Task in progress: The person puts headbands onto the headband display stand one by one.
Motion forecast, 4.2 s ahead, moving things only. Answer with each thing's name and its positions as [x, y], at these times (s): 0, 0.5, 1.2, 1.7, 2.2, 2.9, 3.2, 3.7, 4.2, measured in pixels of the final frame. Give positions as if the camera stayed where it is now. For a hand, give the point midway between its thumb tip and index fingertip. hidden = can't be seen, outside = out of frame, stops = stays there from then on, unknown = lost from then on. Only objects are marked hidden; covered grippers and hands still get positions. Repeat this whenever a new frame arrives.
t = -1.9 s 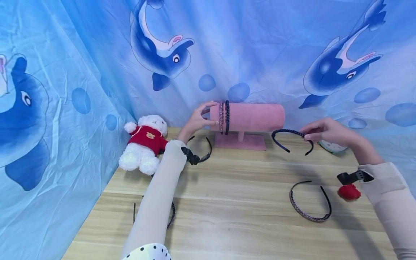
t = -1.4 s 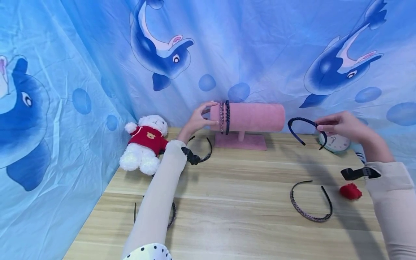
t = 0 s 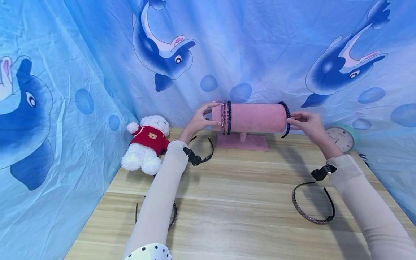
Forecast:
dark navy beaded headband: [288, 117] [288, 117] [290, 115] [287, 116] [285, 117] [279, 117] [271, 118] [257, 117] [243, 117]
right hand: [287, 117] [288, 115] [289, 111] [286, 114] [281, 111] [275, 111] [267, 110] [253, 110] [240, 109]

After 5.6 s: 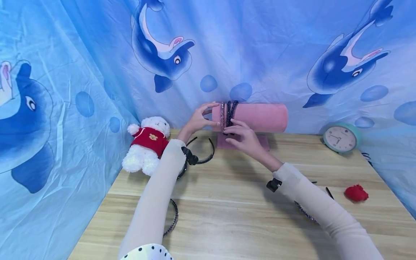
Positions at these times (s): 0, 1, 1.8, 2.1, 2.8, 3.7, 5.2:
black toothed headband: [208, 159] [205, 160] [211, 178] [220, 172] [256, 150] [308, 129] [285, 118]
right hand: [222, 135] [203, 163] [218, 179] [228, 174] [262, 150] [311, 129] [284, 113]

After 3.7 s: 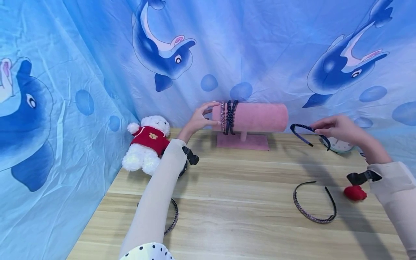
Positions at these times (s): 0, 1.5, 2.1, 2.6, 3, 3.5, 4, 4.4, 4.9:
black toothed headband: [308, 129] [285, 117] [288, 116] [286, 117] [281, 117] [269, 118] [253, 118] [244, 117] [242, 117]
right hand: [311, 128] [284, 113] [278, 113] [278, 113] [275, 112] [263, 112] [247, 110] [237, 110] [235, 110]

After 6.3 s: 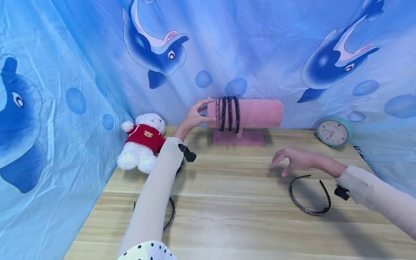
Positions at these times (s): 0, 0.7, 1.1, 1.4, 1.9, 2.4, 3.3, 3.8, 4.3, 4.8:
pink rhinestone headband: [308, 211] [307, 211] [303, 209] [297, 204] [283, 186] [281, 153] [290, 126] [295, 123] [297, 108] [292, 101]
right hand: [275, 174] [287, 192] [285, 192] [282, 184] [284, 167] [292, 151] [303, 132] [305, 129] [302, 116] [295, 110]

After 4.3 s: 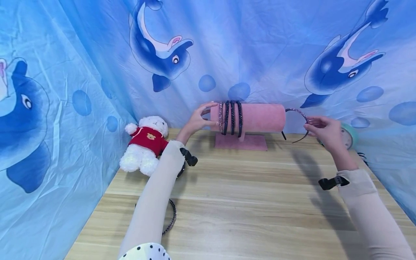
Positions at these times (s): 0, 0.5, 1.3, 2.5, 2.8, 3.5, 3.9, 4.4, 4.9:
pink rhinestone headband: [300, 113] [295, 106] [284, 113] [283, 117] [282, 117] [270, 117] [258, 117] [251, 117] [249, 117]
right hand: [305, 121] [298, 114] [283, 117] [277, 113] [276, 113] [266, 114] [254, 114] [246, 113] [244, 113]

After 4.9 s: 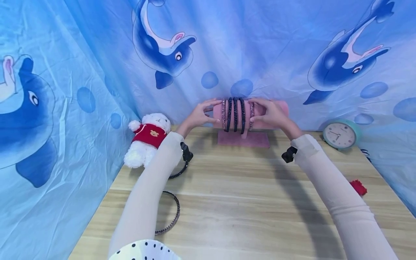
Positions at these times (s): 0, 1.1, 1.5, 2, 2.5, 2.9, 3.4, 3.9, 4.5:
black beaded headband: [183, 170] [183, 170] [185, 169] [188, 171] [198, 161] [200, 155] [195, 138] [198, 120] [210, 111]
left hand: [217, 110] [190, 144] [181, 164] [183, 173] [190, 169] [191, 162] [189, 137] [193, 117] [205, 105]
right hand: [247, 110] [254, 109] [267, 110] stops

